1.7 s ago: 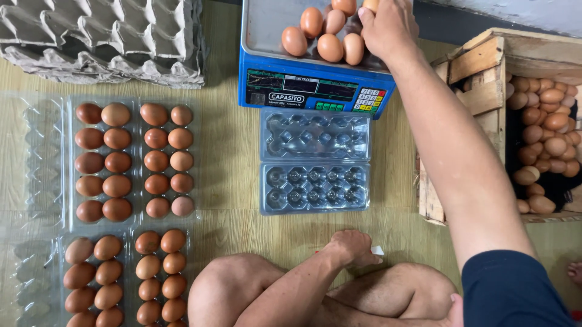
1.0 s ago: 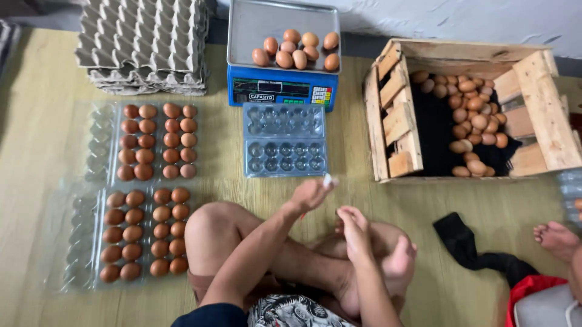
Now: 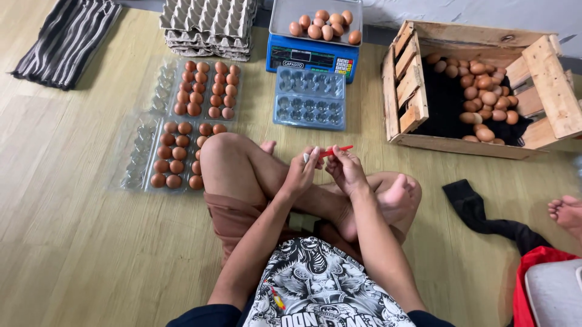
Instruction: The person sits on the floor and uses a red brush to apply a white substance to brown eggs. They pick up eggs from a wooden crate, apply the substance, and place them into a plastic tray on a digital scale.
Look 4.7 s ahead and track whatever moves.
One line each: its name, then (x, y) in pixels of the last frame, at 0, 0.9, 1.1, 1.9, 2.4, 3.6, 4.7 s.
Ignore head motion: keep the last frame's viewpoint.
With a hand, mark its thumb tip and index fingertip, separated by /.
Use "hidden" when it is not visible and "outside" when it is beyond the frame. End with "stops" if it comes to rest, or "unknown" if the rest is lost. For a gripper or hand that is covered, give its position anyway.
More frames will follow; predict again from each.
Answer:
red brush with white bristles: (327, 153) (326, 161) (337, 164) (338, 151) (359, 121) (361, 110) (340, 118)
brown egg: (296, 29) (296, 29) (296, 29) (296, 29) (296, 29) (321, 91) (314, 120)
left hand: (317, 149)/(325, 151) (325, 184)/(313, 184) (336, 187)/(327, 184) (340, 178)/(331, 177) (339, 151)/(338, 144) (319, 83)/(319, 85) (317, 111)/(318, 115)
right hand: (334, 144)/(330, 148) (322, 144)/(321, 152) (332, 149)/(332, 156) (328, 145)/(328, 157) (353, 106)/(348, 118) (367, 92)/(358, 103) (342, 113)/(347, 114)

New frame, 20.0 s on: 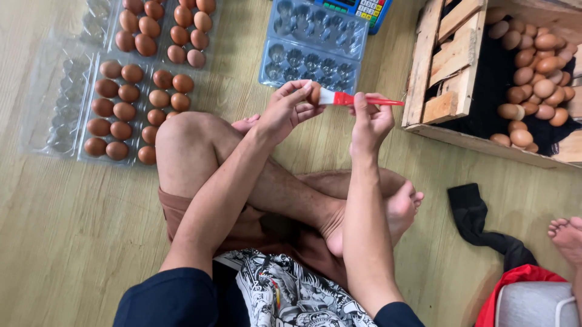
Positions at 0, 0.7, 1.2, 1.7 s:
left hand: (311, 85)/(313, 83) (321, 93)/(321, 84) (317, 86)/(323, 79) (314, 89)/(322, 85)

